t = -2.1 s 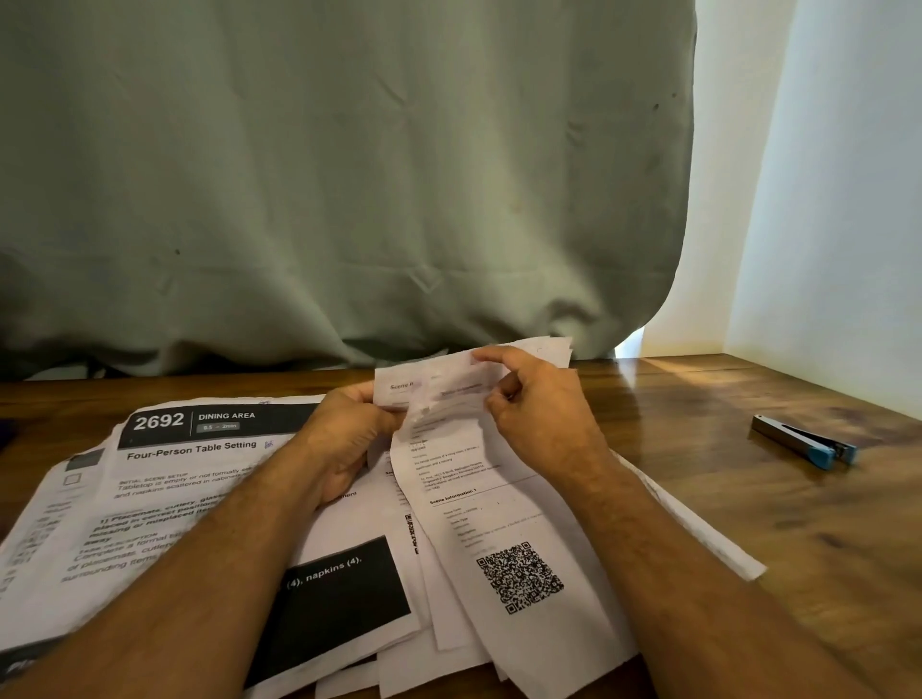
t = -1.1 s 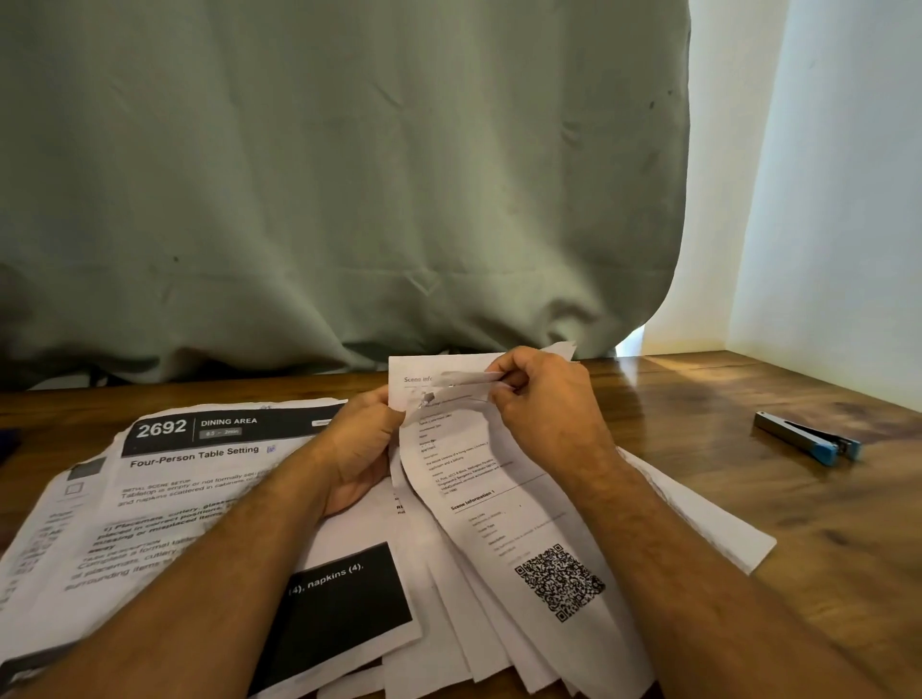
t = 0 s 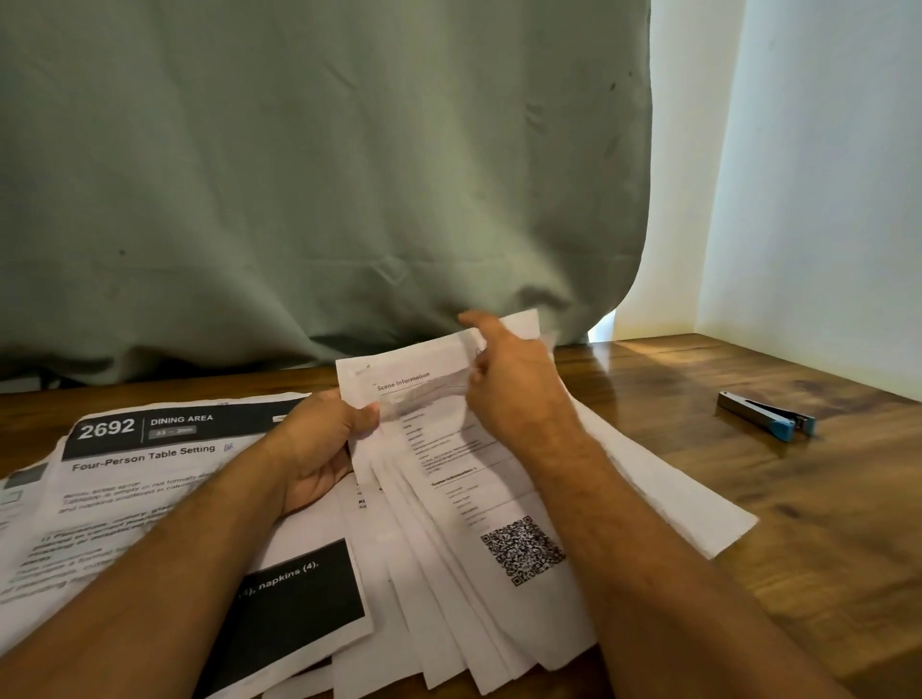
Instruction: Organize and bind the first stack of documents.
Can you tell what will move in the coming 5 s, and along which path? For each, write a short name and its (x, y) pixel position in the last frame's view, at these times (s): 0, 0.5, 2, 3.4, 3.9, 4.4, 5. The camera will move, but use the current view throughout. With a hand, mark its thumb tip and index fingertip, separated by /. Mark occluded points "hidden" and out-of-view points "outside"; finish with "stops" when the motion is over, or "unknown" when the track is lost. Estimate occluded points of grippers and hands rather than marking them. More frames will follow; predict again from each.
bundle of papers with QR code: (490, 504) (459, 514) (511, 518) (489, 518) (484, 500) (527, 500) (407, 464)
printed task description sheet: hidden hidden (406, 393) (385, 356) (329, 136) (330, 409) (309, 464)
left hand: (377, 417)/(384, 386) (375, 404)/(388, 390) (373, 414)/(354, 372) (317, 276)/(316, 269) outside/(160, 0) (218, 371)/(215, 368) (241, 365)/(261, 358)
right hand: (481, 366)/(464, 308) (390, 394)/(387, 353) (469, 419)/(452, 418) (450, 384)/(448, 378) (476, 340)/(466, 336) (547, 284)/(538, 293) (329, 282)/(322, 275)

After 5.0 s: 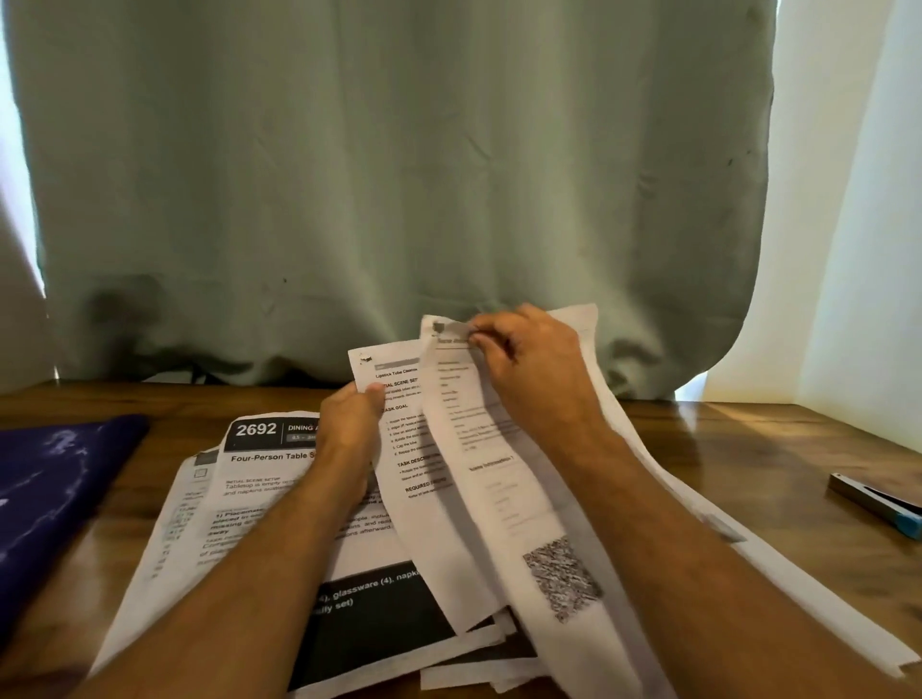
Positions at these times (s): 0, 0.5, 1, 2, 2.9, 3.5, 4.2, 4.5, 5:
bundle of papers with QR code: (526, 497) (459, 494) (462, 498) (449, 533) (402, 538) (405, 581) (401, 597) stops
paper stack with 2692 Dining Area cover: (252, 526) (252, 526) (252, 526) (252, 526) (196, 590) (196, 583) (208, 582) (212, 581) (202, 587)
printed task description sheet: (425, 483) (446, 480) hidden hidden hidden hidden hidden hidden hidden
left hand: (381, 388)/(396, 383) (399, 348)/(428, 373) (414, 370)/(433, 378) (323, 439)/(302, 396) (270, 428)/(258, 414) (257, 406)/(246, 385) (266, 438)/(257, 429) (266, 449)/(245, 420) (265, 418)/(259, 410)
right hand: (476, 330)/(468, 322) (437, 357)/(440, 341) (470, 348)/(474, 313) (456, 392)/(450, 398) (376, 392)/(378, 401) (372, 464)/(360, 439) (373, 488)/(354, 470) (374, 492)/(353, 466) (372, 483)/(354, 459)

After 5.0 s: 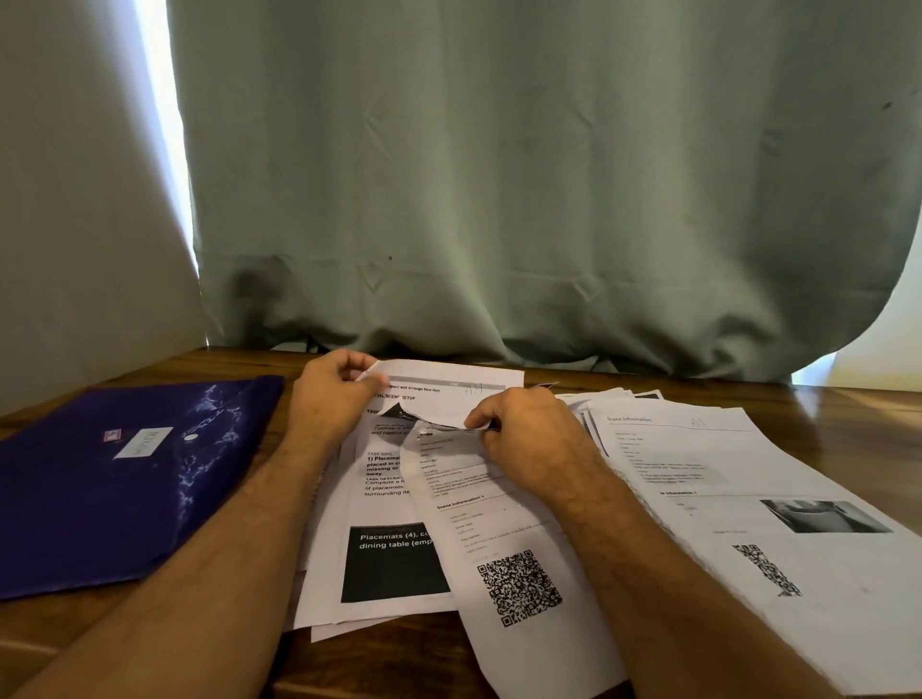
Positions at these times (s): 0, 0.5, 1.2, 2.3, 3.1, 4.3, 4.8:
left hand: (385, 377)/(379, 370) (403, 362)/(420, 384) (388, 396)/(360, 355) (402, 369)/(401, 401) (366, 365)/(376, 348) (382, 405)/(372, 387) (385, 391)/(400, 403)
right hand: (482, 438)/(464, 417) (475, 440)/(458, 412) (479, 463)/(456, 429) (482, 458)/(460, 425) (482, 467)/(458, 432) (484, 460)/(457, 429) (490, 422)/(482, 384)

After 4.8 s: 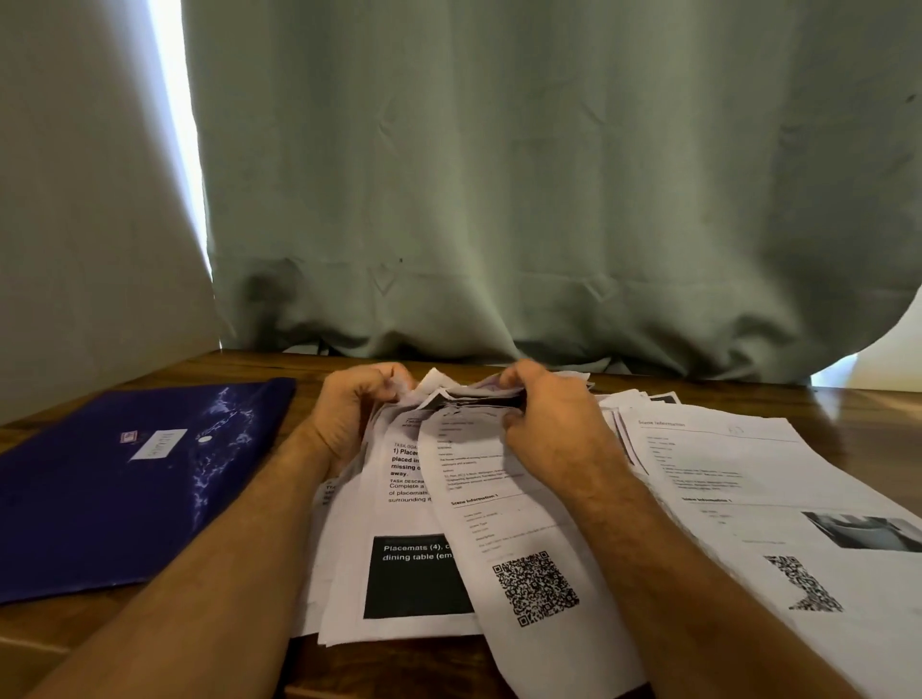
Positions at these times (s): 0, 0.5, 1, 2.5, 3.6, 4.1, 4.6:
bundle of papers with QR code: (519, 530) (519, 544) (518, 541) (507, 526) (577, 413) (581, 517) (577, 520)
printed sheet marked C3: hidden (441, 407) (446, 381) (462, 144) (442, 426) hidden hidden
left hand: (399, 391)/(414, 404) (403, 424)/(379, 411) (391, 379)/(387, 372) outside (469, 262)/(482, 255) (493, 377)/(516, 388) (514, 372)/(522, 379)
right hand: (505, 423)/(496, 385) (507, 465)/(483, 440) (493, 419)/(479, 398) (505, 388)/(501, 347) (540, 205)/(536, 207) (547, 372)/(547, 378) (550, 371)/(548, 362)

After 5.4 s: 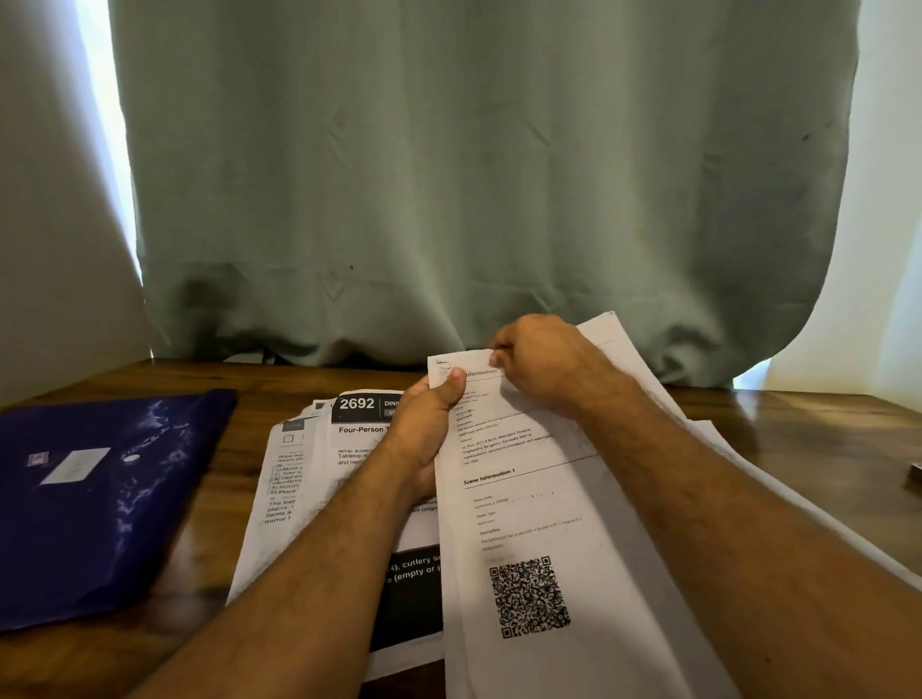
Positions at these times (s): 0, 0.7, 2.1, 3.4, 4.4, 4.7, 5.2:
bundle of papers with QR code: (547, 512) (739, 537) (716, 546) (715, 561) (705, 557) stops
left hand: (460, 372)/(475, 375) (554, 471)/(551, 476) (593, 448)/(556, 414) (585, 450)/(612, 453) (567, 424)/(577, 432) (583, 430)/(552, 387) (575, 425)/(588, 424)
right hand: (494, 353)/(491, 355) (685, 382)/(683, 393) (672, 431)/(671, 432) (669, 456)/(645, 439) (664, 470)/(666, 458) (668, 469)/(668, 458) (667, 458)/(648, 435)

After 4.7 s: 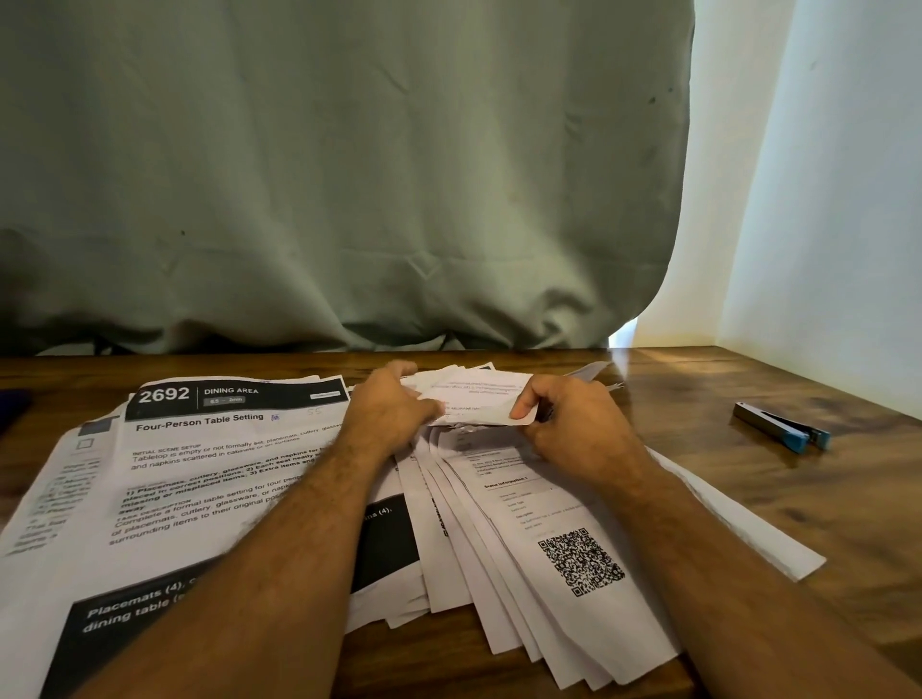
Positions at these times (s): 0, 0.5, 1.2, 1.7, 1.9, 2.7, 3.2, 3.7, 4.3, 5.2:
bundle of papers with QR code: (555, 512) (551, 512) (552, 512) (550, 510) (551, 508) (552, 510) (551, 510) (550, 483) (541, 505) (545, 509)
2641 Kitchen sheet: (382, 462) (382, 462) (382, 462) (382, 462) (382, 462) (396, 426) (392, 443) (398, 462) (411, 464) (418, 470)
left hand: (444, 401)/(416, 359) (433, 397)/(449, 394) (390, 420)/(389, 391) (438, 396)/(458, 393) (440, 369)/(462, 407) (430, 363)/(415, 362) (412, 390)/(409, 371) (413, 372)/(408, 374) (425, 346)/(441, 396) (403, 389)/(389, 358)
right hand: (524, 432)/(520, 421) (522, 421)/(503, 399) (525, 430)/(508, 413) (526, 409)/(513, 349) (519, 420)/(509, 404) (526, 422)/(514, 408) (519, 409)/(506, 398) (515, 352)/(496, 354) (519, 412)/(505, 406) (524, 426)/(503, 412)

